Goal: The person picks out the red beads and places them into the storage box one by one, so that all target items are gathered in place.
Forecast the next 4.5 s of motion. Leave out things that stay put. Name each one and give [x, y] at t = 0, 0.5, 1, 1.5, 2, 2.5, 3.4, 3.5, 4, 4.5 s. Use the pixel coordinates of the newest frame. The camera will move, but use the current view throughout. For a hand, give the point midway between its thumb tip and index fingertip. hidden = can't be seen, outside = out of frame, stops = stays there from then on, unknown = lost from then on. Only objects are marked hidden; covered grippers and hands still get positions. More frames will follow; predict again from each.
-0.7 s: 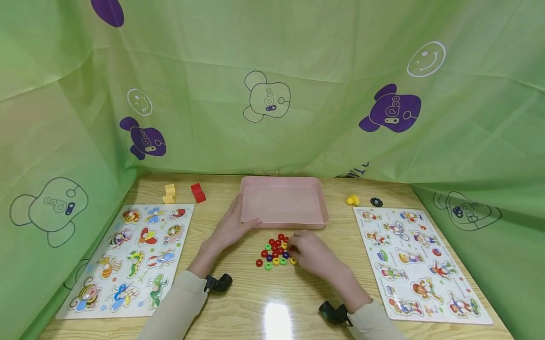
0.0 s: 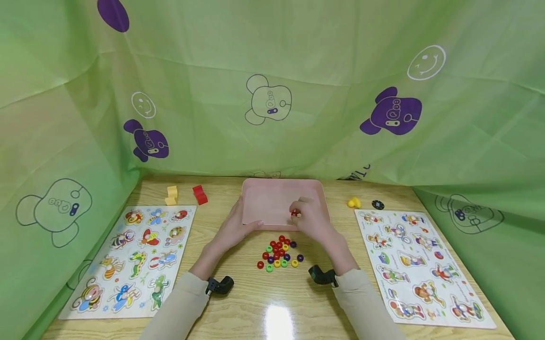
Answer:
red bead: [294, 213] [294, 202] stops
red bead: [287, 242] [287, 242] [287, 242] [290, 232] [293, 223] [296, 213] stops
right hand: [295, 216] [297, 207] [295, 209] [289, 241] [289, 245] [297, 218] [296, 208] [293, 210] [284, 240] [286, 239]

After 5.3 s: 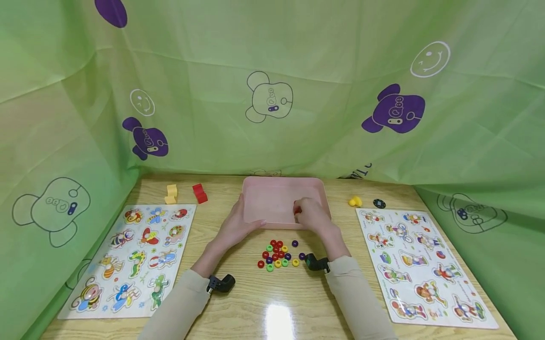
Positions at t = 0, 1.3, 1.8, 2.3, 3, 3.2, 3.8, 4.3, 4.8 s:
red bead: [279, 244] hidden [278, 237] [282, 213] [285, 204] stops
red bead: [273, 243] [273, 243] [273, 243] [273, 243] [273, 243] [273, 243] [273, 243] [273, 243] [282, 225]
right hand: [301, 217] [283, 247] [277, 241] [284, 215] [289, 208] [287, 205] [282, 232] [279, 246] [274, 249]

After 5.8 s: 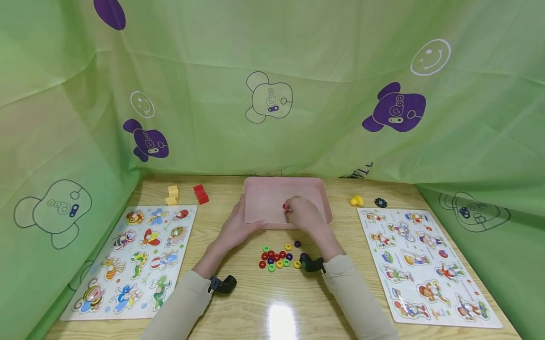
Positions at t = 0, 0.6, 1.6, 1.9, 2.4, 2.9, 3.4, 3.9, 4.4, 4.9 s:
red bead: [282, 254] [282, 254] [281, 246] [286, 221] [292, 205] [292, 208] stops
red bead: [271, 253] [271, 253] [271, 253] [271, 253] [271, 253] [271, 253] [271, 253] [271, 253] [269, 252] [286, 230]
right hand: [291, 213] [285, 236] [284, 254] [287, 226] [298, 210] [298, 212] [289, 223] [274, 249] [272, 257] [271, 254]

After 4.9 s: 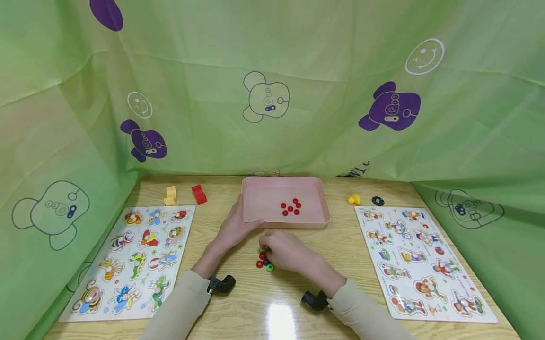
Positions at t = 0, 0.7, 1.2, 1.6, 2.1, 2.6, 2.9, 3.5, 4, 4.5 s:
red bead: [283, 230] [301, 205] [304, 208] stops
red bead: [275, 257] [275, 257] [275, 257] [275, 257] [274, 256] [274, 254] [273, 245] [275, 218] [276, 213] [276, 211]
right hand: [269, 253] [302, 212] [308, 214] [298, 218] [277, 259] [276, 260] [277, 249] [277, 220] stops

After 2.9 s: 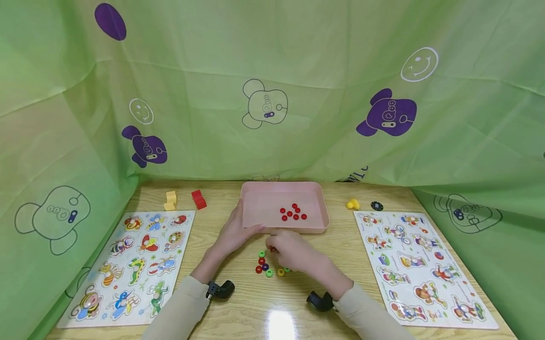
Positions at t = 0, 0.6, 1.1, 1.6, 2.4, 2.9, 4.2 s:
red bead: [272, 249] [275, 222] [276, 217] stops
red bead: [261, 261] [261, 261] [261, 261] [261, 261] [261, 261] [263, 259] [275, 219]
right hand: [276, 253] [276, 224] [276, 222] [274, 225] [276, 227] [263, 266] [277, 225]

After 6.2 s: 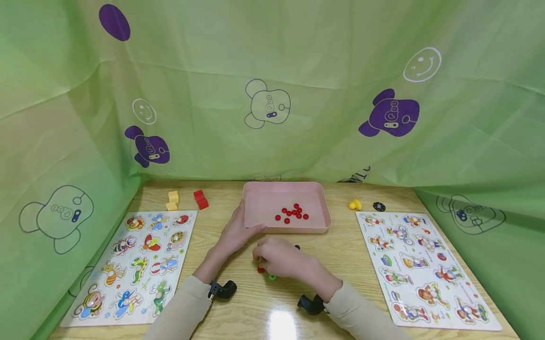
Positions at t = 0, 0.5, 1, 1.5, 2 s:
red bead: [261, 270] [267, 256] [274, 242] [281, 229] [314, 208]
right hand: [262, 266] [260, 270] [263, 272] [282, 236] [316, 211]

